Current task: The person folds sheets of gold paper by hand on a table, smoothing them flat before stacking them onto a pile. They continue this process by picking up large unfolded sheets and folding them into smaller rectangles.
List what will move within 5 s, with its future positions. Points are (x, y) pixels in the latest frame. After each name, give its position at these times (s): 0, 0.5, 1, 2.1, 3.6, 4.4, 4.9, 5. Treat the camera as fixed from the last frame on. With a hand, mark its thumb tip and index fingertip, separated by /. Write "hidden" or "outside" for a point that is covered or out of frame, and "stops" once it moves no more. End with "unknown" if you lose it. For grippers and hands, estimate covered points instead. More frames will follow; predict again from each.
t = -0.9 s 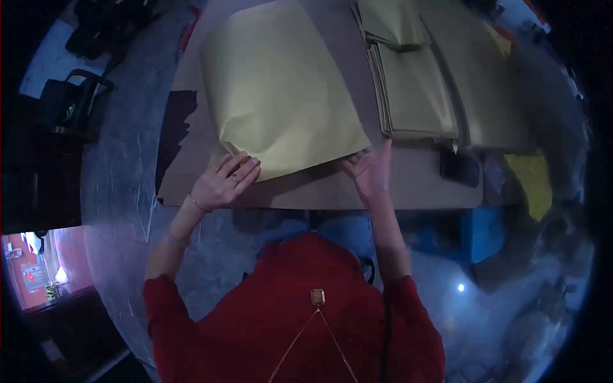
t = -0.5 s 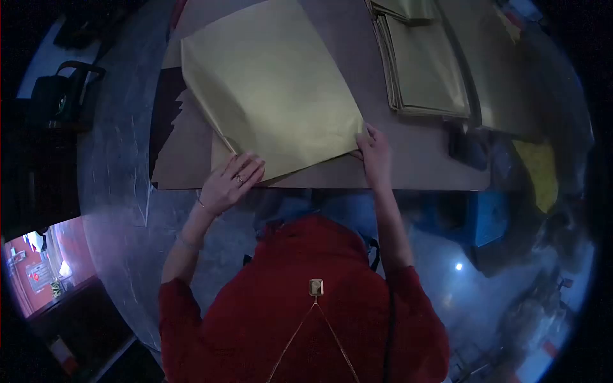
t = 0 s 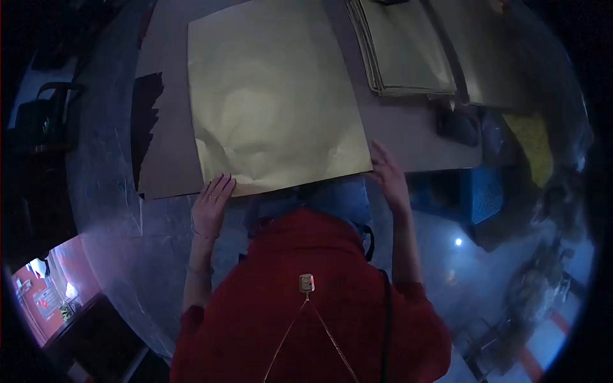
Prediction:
gold paper sheet: (276, 100) (265, 95) (256, 110) (273, 96) (244, 95) (245, 88) stops
left hand: (225, 196)/(233, 180) (205, 199)/(212, 191) (218, 141)/(217, 111) (189, 133)/(199, 112) (196, 155)/(197, 167) stops
right hand: (373, 162)/(374, 143) (353, 136)/(343, 115) (351, 150)/(336, 132) (366, 94)/(366, 86) (318, 58)/(335, 66) (311, 52)/(328, 60) stops

